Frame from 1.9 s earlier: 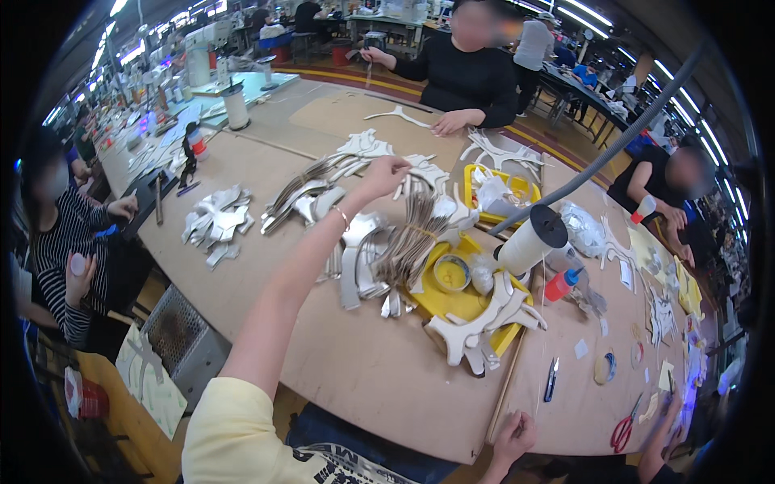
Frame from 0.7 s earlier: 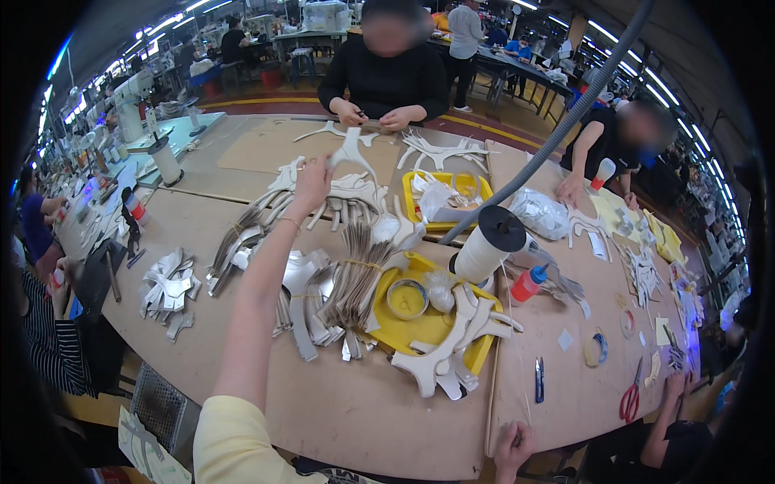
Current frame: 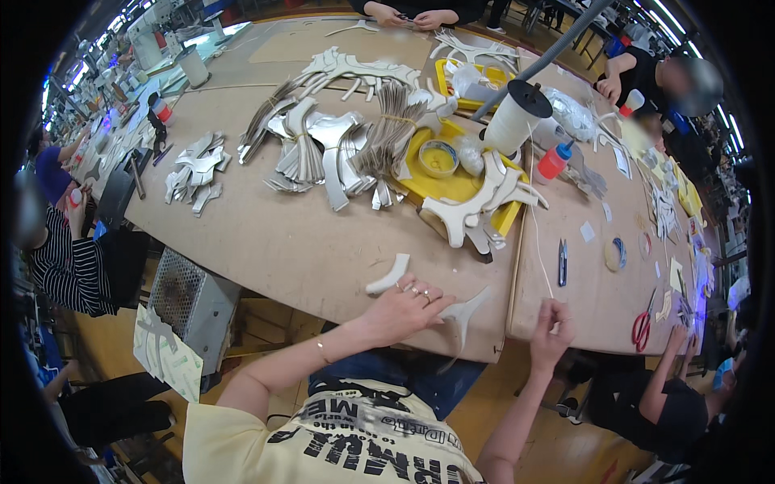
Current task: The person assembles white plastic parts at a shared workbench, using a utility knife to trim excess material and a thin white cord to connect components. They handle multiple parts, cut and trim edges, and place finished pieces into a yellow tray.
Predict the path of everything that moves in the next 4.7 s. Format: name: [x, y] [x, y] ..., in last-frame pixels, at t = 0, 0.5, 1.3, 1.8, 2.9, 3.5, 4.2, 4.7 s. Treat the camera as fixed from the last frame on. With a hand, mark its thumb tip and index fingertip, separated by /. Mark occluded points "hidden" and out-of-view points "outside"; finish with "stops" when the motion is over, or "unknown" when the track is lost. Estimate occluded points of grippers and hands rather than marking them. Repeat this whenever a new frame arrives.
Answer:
white branched flat part: [436, 305] [432, 312] [428, 309] [429, 312] [421, 309] [438, 326] [433, 325] [432, 321]
thin white cord: [540, 254] [582, 264] [561, 250] [555, 259] [529, 256] [508, 255] [489, 271] [476, 264]
left hand: [437, 321]/[452, 294] [439, 339]/[443, 300] [405, 305]/[399, 269] [393, 304]/[394, 283] [354, 302]/[372, 291] [427, 343]/[432, 304] [400, 342]/[405, 311] [397, 347]/[401, 319]
right hand: [544, 305]/[544, 308] [622, 410]/[609, 405] [598, 408]/[587, 400] [595, 405]/[581, 398] [534, 372]/[534, 374] [454, 313]/[460, 310] [425, 305]/[430, 303] [406, 284]/[410, 281]

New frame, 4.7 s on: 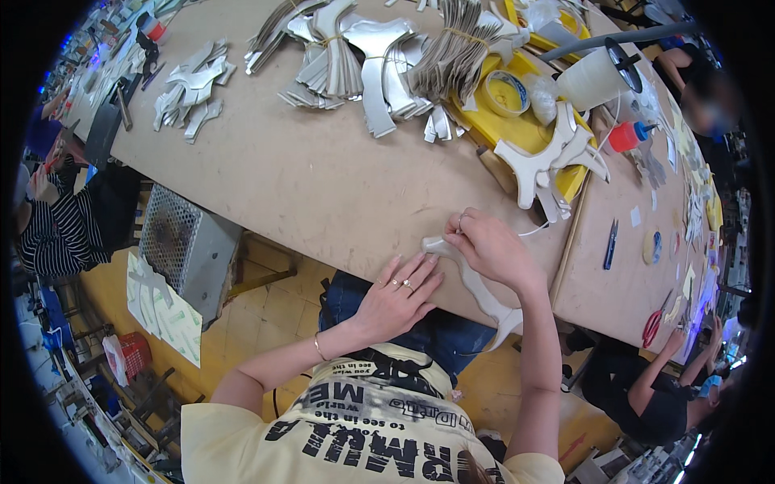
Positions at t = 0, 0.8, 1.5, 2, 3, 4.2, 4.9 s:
white branched flat part: [472, 282] [484, 302] [476, 290] [472, 291] [446, 255] stops
thin white cord: [535, 230] [521, 226] [527, 232] [582, 244] [575, 238] [580, 238] [581, 234]
left hand: [428, 306]/[438, 276] [423, 246]/[412, 238] [425, 248]/[417, 245] [433, 288]/[445, 263] [400, 267]/[401, 247] [404, 264]/[407, 256] [405, 264]/[408, 257]
right hand: [452, 238]/[456, 234] [441, 249]/[443, 247] [465, 252]/[466, 249] [630, 295]/[628, 290] stops

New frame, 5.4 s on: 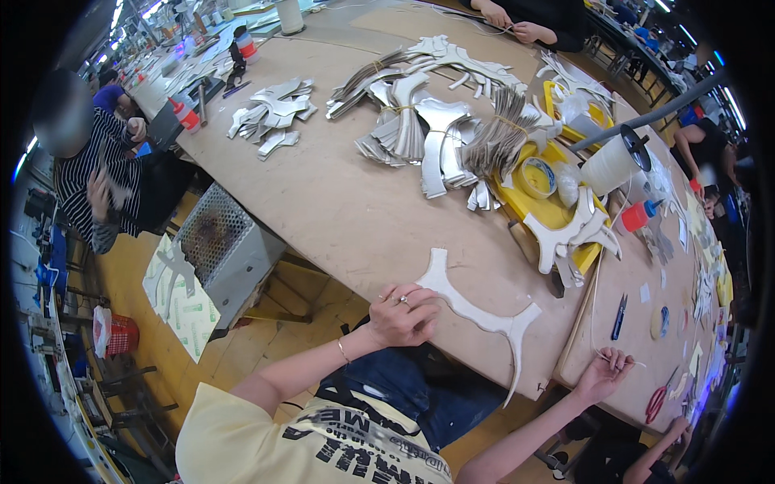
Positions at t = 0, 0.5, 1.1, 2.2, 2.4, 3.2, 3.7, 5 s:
white branched flat part: hidden hidden hidden [571, 84] [575, 85] [608, 93] [527, 180] [528, 173]
thin white cord: [593, 317] [589, 318] [577, 309] [570, 324] [572, 319] [577, 313] stops
left hand: [431, 317]/[434, 309] [430, 317]/[432, 310] [558, 89]/[555, 97] [555, 91]/[554, 81] [562, 88]/[557, 80] [619, 80]/[604, 62] [519, 140]/[519, 129] unknown
right hand: [632, 364]/[630, 361] [628, 364]/[627, 360] [616, 368]/[617, 362] [620, 374]/[615, 373] [622, 371]/[616, 370] [616, 356]/[615, 353] [620, 353]/[619, 349] [623, 355]/[621, 351]

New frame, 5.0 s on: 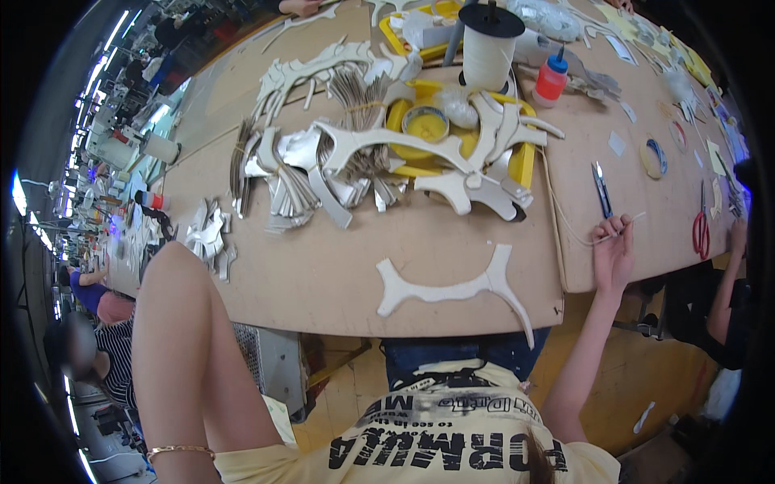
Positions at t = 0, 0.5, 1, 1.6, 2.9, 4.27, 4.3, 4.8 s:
white branched flat part: [441, 293] [441, 293] [441, 293] [441, 293] [474, 298] [490, 303] [490, 303] [479, 293]
white branched flat part: [406, 139] [406, 139] [406, 139] [415, 140] [481, 181] [454, 140] [449, 139] [397, 137]
thin white cord: [562, 215] [563, 221] [558, 224] [551, 235] [548, 262] [619, 181] [617, 176] [534, 237]
right hand: [631, 223]/[627, 221] [615, 222]/[607, 221] [517, 263]/[520, 259] [499, 279]/[503, 267] [509, 324]/[513, 322] [682, 219]/[678, 218] [676, 219]/[672, 219] [489, 309]/[495, 302]

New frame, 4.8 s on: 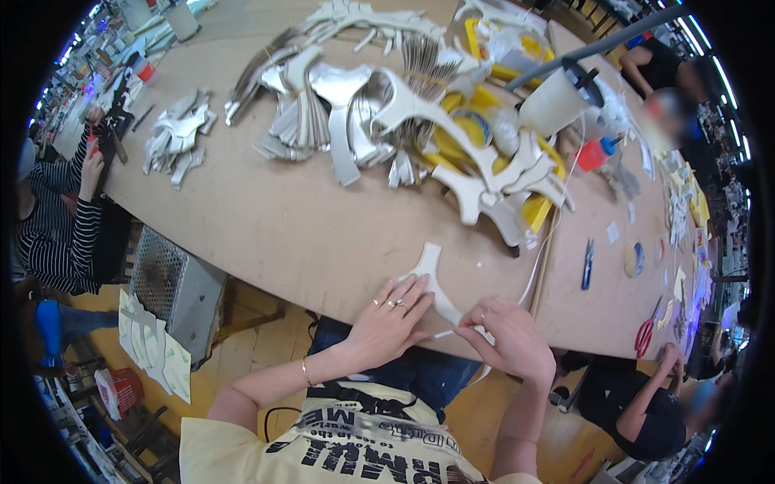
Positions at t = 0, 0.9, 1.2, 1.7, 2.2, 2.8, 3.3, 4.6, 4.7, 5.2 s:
white branched flat part: [449, 310] [438, 314] [437, 316] [434, 313] [444, 322] [447, 321] [439, 312] [458, 343] [455, 339] [454, 338]
thin white cord: [533, 278] [507, 270] [520, 279] [518, 276] [522, 269] [533, 259] [519, 272] [474, 266] [477, 266] [493, 256]
left hand: [427, 335]/[432, 298] [405, 337]/[411, 301] [401, 325]/[407, 298] [396, 320]/[402, 298] [334, 96]/[343, 95] [434, 346]/[443, 317] [401, 304]/[404, 275] [339, 183]/[353, 185] [336, 105]/[360, 113] [368, 60]/[383, 59]
right hand: [464, 330]/[470, 324] [446, 285]/[451, 287] [464, 283]/[467, 285] [463, 281]/[462, 283] [473, 278]/[473, 279] [516, 279]/[515, 281] [452, 284]/[454, 286] [418, 293]/[422, 292] stops

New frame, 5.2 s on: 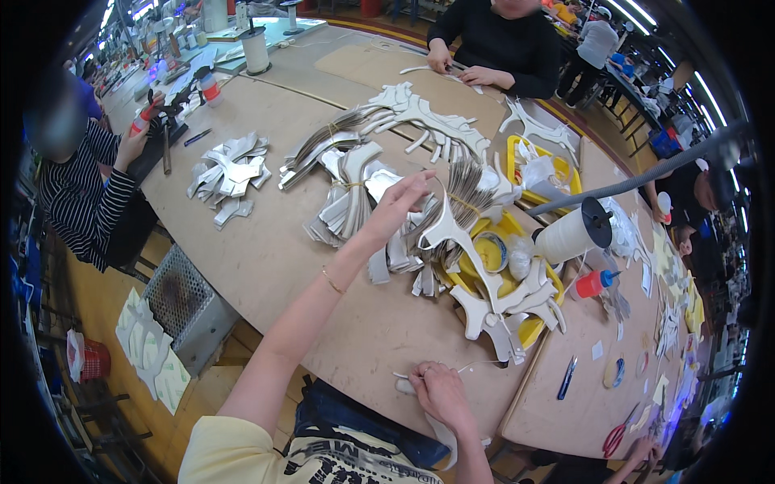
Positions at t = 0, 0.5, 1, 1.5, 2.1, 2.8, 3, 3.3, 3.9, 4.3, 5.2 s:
white branched flat part: [472, 252] [471, 275] stops
thin white cord: [484, 363] [479, 368] [489, 361] [483, 370] [483, 370] [485, 369] [485, 369] [486, 369] [496, 369] [471, 377] [457, 373]
blue thread snips: [567, 378] [567, 378] [567, 378] [567, 378] [567, 378] [567, 378] [567, 378] [567, 378] [567, 378] [567, 378] [474, 386]
left hand: [421, 178]/[432, 175] [380, 352]/[385, 334] [397, 397]/[404, 381] [394, 389]/[387, 379] [392, 377]/[387, 376] [390, 377]/[387, 375] [388, 386]/[390, 377] [393, 393]/[402, 376] [393, 395]/[400, 376] [394, 408]/[402, 382] [393, 430]/[403, 398]
right hand: [414, 379]/[417, 377] [421, 375]/[424, 374] [428, 373]/[431, 370] [414, 383]/[417, 382] [412, 379]/[419, 379] [411, 377]/[419, 379] [411, 377]/[419, 380] [411, 375]/[419, 379] [429, 378]/[435, 378] [560, 378]/[573, 378] [451, 391]/[478, 381]

